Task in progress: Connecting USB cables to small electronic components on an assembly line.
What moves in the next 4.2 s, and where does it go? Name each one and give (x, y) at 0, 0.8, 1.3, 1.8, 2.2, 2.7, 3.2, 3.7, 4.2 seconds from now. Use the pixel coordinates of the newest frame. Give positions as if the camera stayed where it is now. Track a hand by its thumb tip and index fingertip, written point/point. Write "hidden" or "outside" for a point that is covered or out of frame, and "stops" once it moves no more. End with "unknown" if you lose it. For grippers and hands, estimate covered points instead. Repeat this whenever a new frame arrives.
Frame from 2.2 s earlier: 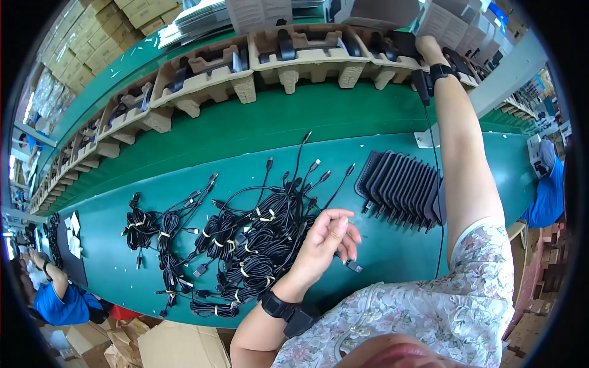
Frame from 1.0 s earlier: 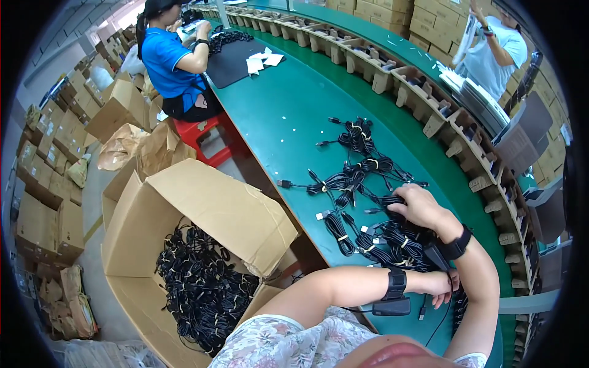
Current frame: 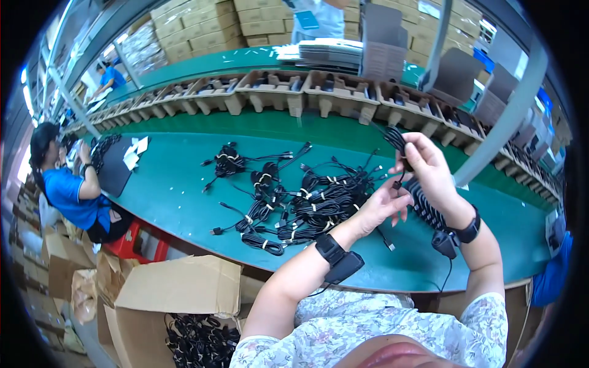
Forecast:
coiled black USB cable: (397, 141) (391, 187) (405, 210) hidden hidden hidden hidden hidden hidden
flat black plastic plate: (455, 218) (455, 218) (455, 218) (455, 218) (455, 218) (455, 218) (448, 216) (449, 177) (449, 100)
left hand: (408, 194)/(409, 181) (388, 188)/(400, 188) (404, 204)/(407, 211) (394, 206)/(395, 202) (391, 211)/(393, 206) (391, 211)/(393, 206) (386, 206)/(388, 204) (387, 209)/(389, 207) (388, 215)/(391, 212)
right hand: (399, 152)/(392, 147) (402, 197)/(403, 177) (409, 219)/(401, 200) (456, 102)/(460, 103) (444, 105)/(447, 104) (429, 106)/(431, 101) (452, 219)/(445, 187) (453, 180)/(454, 161) (458, 94)/(461, 92)

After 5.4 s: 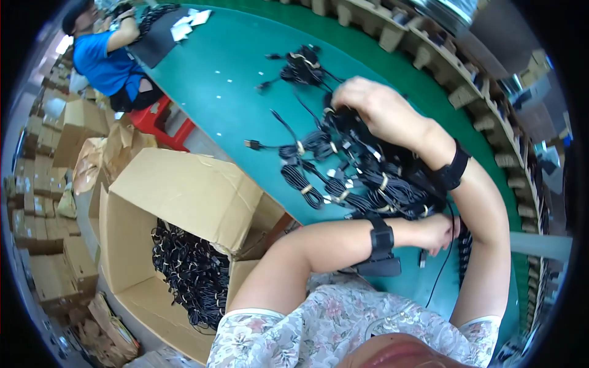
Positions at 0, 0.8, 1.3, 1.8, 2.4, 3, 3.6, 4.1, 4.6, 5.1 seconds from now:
coiled black USB cable: (339, 115) (500, 191) (472, 212) (545, 189) hidden hidden hidden hidden hidden hidden
flat black plastic plate: (486, 275) (486, 275) (486, 275) (486, 275) (486, 275) (486, 275) (486, 275) (478, 287) (484, 300) (480, 262)
left hand: (447, 239)/(452, 237) (479, 235)/(479, 230) (472, 220)/(476, 216) (456, 236)/(466, 220) (445, 249)/(455, 236) (445, 248)/(455, 236) (448, 245)/(456, 235) (448, 238)/(455, 230) (448, 255)/(457, 240) (465, 244)/(464, 250)
right hand: (354, 112)/(341, 104) (507, 167)/(495, 160) (484, 216)/(490, 196) (543, 204)/(548, 196) (540, 175)/(540, 175) (537, 171)/(538, 180) (538, 176)/(544, 173) (468, 300)/(493, 269) (479, 295)/(502, 274) (484, 250)/(487, 233)

